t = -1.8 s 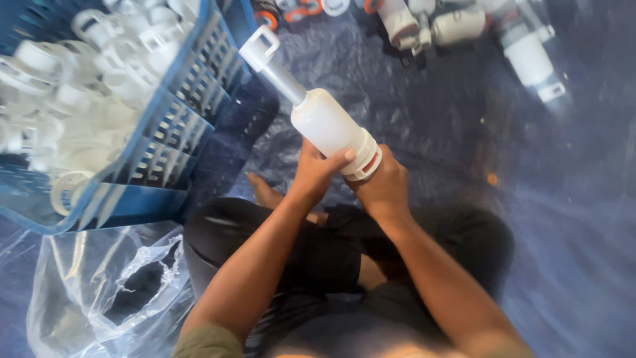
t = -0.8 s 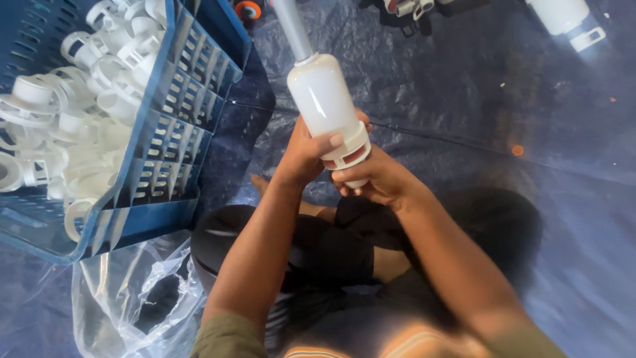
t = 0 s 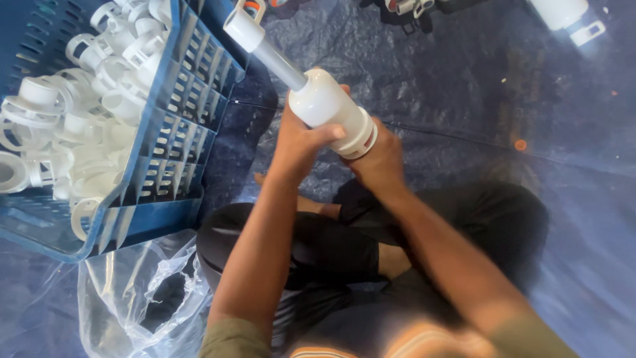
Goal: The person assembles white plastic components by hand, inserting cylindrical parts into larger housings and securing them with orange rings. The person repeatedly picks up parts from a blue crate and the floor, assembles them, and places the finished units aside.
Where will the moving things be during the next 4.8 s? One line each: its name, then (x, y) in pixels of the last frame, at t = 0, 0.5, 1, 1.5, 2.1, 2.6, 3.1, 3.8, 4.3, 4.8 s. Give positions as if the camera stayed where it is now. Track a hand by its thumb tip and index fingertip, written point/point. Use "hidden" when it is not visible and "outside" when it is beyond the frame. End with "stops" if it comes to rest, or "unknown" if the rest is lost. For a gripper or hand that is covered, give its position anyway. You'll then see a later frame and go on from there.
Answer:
white plastic flush valve assembly: (324, 104) (322, 110) (321, 116) (338, 121) (334, 107) (333, 111) (358, 129) (382, 79) (357, 118) (363, 120)
left hand: (344, 132)/(327, 79) (344, 128)/(332, 79) (342, 121)/(318, 84) (335, 124)/(350, 94) (354, 106)/(315, 90) (350, 107)/(325, 84) (357, 161)/(365, 111) (182, 266)/(185, 267) (186, 264)/(187, 262) (170, 278)/(173, 279)
right hand: (337, 149)/(352, 126) (328, 155)/(345, 131) (331, 158)/(347, 140) (347, 195)/(321, 188) (330, 160)/(343, 137) (331, 163)/(347, 135) (355, 197)/(347, 179) (372, 166)/(380, 144) (380, 152)/(395, 123) (376, 169)/(384, 124)

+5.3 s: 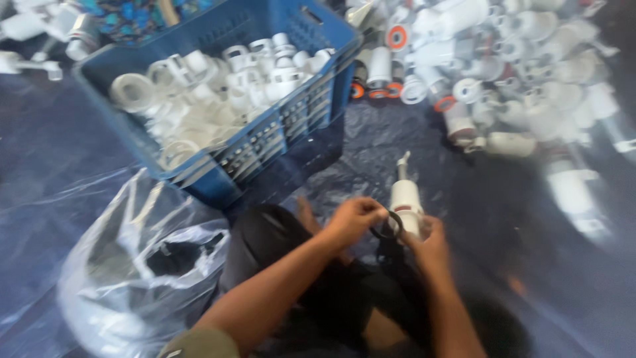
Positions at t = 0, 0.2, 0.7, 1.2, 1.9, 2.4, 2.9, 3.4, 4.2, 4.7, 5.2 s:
white plastic flush valve assembly: (405, 199) (414, 206) (424, 204) (422, 205) (424, 209) (417, 206) (418, 201) (419, 204) (417, 215) (421, 211) (427, 204)
black rubber washer ring: (388, 225) (430, 242) (446, 244) (444, 258) (425, 237) (424, 236) (420, 226) (418, 224) (418, 234) (427, 223) (431, 214)
left hand: (382, 213)/(380, 212) (409, 227)/(404, 224) (412, 237)/(409, 208) (410, 236)/(405, 211) (417, 246)/(411, 212) (411, 234)/(409, 211) (408, 229)/(402, 211) (400, 222)/(399, 220) (412, 224)/(400, 225) (413, 225)/(409, 220) (414, 224)/(409, 226)
right hand: (401, 229)/(421, 217) (431, 232)/(422, 226) (424, 255)/(433, 223) (437, 242)/(446, 241) (436, 233)/(443, 232) (438, 233)/(439, 225) (432, 233)/(436, 219) (432, 231)/(433, 228) (432, 232)/(433, 236) (446, 227)/(441, 227) (443, 234)/(439, 232)

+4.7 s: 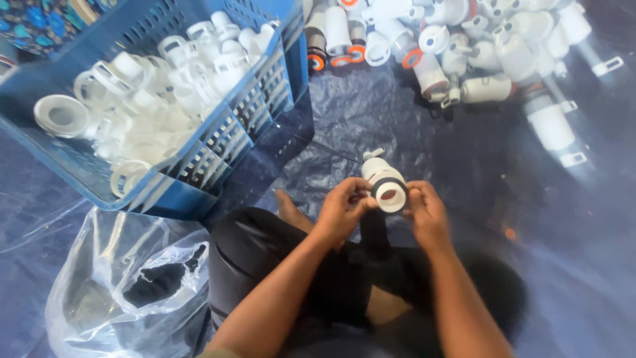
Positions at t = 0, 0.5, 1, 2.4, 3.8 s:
white plastic flush valve assembly: (382, 179) (384, 171) (385, 192) (380, 190) (367, 168)
left hand: (375, 196)/(370, 191) (375, 195)/(371, 198) (376, 194)/(374, 191) (375, 198)/(377, 185) (357, 216)/(370, 198)
right hand: (409, 189)/(404, 190) (405, 198)/(402, 197) (407, 195)/(405, 186) (397, 203)/(394, 187) (382, 225)/(401, 190)

